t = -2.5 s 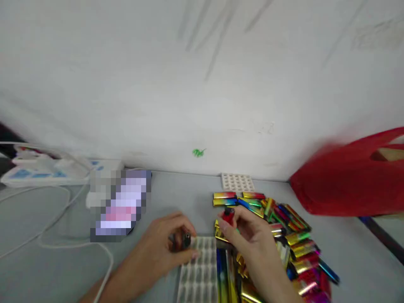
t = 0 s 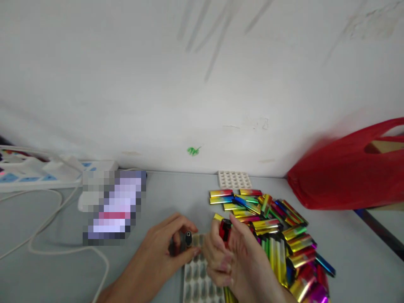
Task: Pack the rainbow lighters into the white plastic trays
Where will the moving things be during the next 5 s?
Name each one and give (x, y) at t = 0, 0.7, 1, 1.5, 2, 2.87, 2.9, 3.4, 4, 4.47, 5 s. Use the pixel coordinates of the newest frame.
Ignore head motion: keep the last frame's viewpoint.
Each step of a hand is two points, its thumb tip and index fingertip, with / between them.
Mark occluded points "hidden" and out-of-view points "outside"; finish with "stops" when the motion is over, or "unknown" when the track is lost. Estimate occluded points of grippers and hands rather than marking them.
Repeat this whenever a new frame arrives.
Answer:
white plastic tray: (203, 269) (203, 269) (204, 270) (204, 279) (203, 280) (203, 283) stops
red and gold lighter: (225, 232) (225, 229) (213, 229) (203, 239) (196, 246) stops
red and gold lighter: hidden hidden hidden hidden (227, 250) (231, 240) (229, 240) (215, 244) (209, 246) stops
left hand: (194, 248)/(195, 240) (197, 247)/(196, 240) (198, 248)/(195, 240) (198, 262)/(201, 248) (197, 258)/(196, 251) (198, 254)/(194, 252) stops
right hand: (232, 213)/(223, 248) (232, 212)/(213, 226) (213, 231)/(202, 225) (204, 241)/(196, 234) (222, 239)/(212, 224) (219, 220)/(225, 223) (221, 218)/(225, 223) (220, 222)/(221, 226) (224, 221)/(225, 222) (231, 207)/(228, 204) (222, 224)/(220, 224)

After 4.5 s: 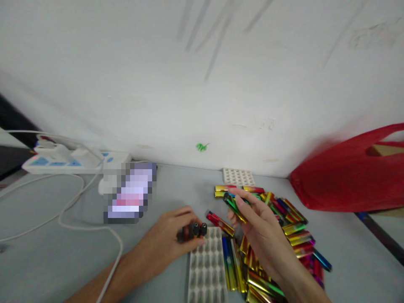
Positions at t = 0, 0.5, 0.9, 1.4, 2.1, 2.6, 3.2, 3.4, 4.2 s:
green and gold lighter: (235, 208) (235, 207) (241, 218) (241, 218) (212, 230) stops
green and gold lighter: hidden hidden hidden hidden hidden hidden (238, 204) (233, 206) (225, 206)
right hand: (236, 196)/(232, 196) (227, 210)/(224, 211) (238, 203)/(246, 236) (241, 203)/(245, 237) (217, 219)/(210, 225) (213, 230)/(206, 229) (237, 211)/(233, 204) (235, 211)/(228, 207) (228, 202)/(224, 202)

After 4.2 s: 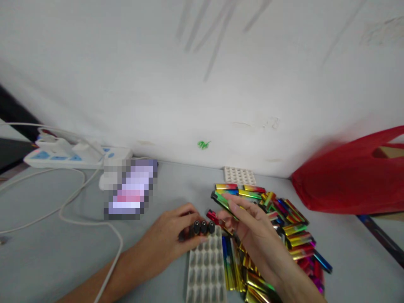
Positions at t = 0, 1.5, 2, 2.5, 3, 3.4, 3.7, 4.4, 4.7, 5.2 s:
white plastic tray: (206, 264) (204, 264) (206, 259) (207, 256) (206, 262) stops
red and gold lighter: (215, 218) (215, 218) (215, 218) (215, 218) (215, 218) (215, 218) (215, 218) (215, 218) (218, 220) (242, 206)
green and gold lighter: (226, 205) (230, 214) (249, 216) (246, 210) (236, 217) (219, 218) (221, 218) (220, 227) stops
right hand: (230, 200)/(225, 201) (237, 198)/(216, 209) (249, 198)/(250, 234) (248, 194)/(250, 228) (244, 198)/(225, 214) (223, 208)/(217, 212) (216, 211)/(218, 218) (222, 210)/(222, 217) (220, 220)/(220, 223) (233, 204)/(226, 198)

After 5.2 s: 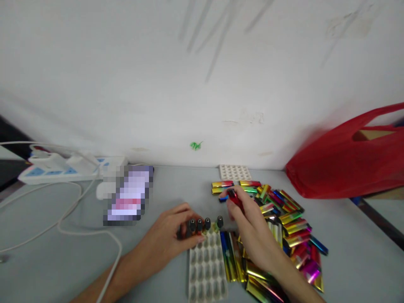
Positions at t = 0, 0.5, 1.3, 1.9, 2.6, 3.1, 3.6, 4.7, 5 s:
red and gold lighter: (235, 200) (236, 205) (240, 210) (236, 205) (245, 203) (242, 205) (239, 202) (212, 219) (209, 220)
right hand: (227, 200)/(221, 195) (236, 187)/(232, 211) (238, 189)/(242, 223) (241, 186)/(232, 205) (243, 188)/(248, 214) (238, 195)/(246, 215) (238, 189)/(234, 205) (211, 217)/(204, 212) (209, 219)/(199, 214)

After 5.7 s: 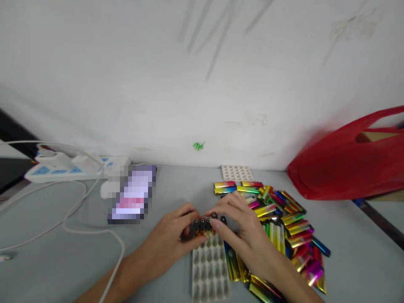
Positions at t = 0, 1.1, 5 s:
blue and gold lighter: (225, 190) (220, 206) (207, 248)
left hand: (205, 235)/(204, 233) (198, 226)/(205, 208) (212, 258)/(208, 238)
right hand: (211, 222)/(204, 220) (224, 209)/(213, 206) (236, 209)/(227, 204)

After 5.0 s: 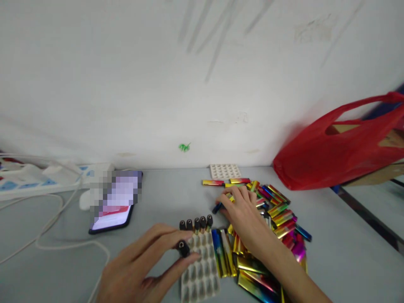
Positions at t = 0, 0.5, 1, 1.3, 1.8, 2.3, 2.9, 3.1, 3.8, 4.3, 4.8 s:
white plastic tray: (199, 260) (199, 260) (199, 260) (199, 260) (199, 260) (199, 260) (196, 251) (196, 245) (197, 242) (196, 237) (194, 244)
blue and gold lighter: (183, 249) (177, 244) (180, 241) (180, 223) stops
blue and gold lighter: (223, 203) (223, 203) (223, 204) (228, 200) (209, 252) (186, 254) (167, 251) (169, 250) (173, 245) (192, 256) (186, 236)
left hand: (196, 258)/(192, 239) (188, 250)/(187, 242) (188, 247)/(180, 240) (189, 246)/(176, 243) unknown
right hand: (225, 207)/(216, 203) (222, 208)/(217, 204) (221, 208)/(216, 205) (224, 201)/(221, 198) (213, 260)/(224, 254) (203, 268)/(206, 257) (195, 300)/(206, 271) (193, 284)/(205, 263) (190, 285)/(202, 263) (190, 283)/(199, 258) (194, 284)/(198, 261)

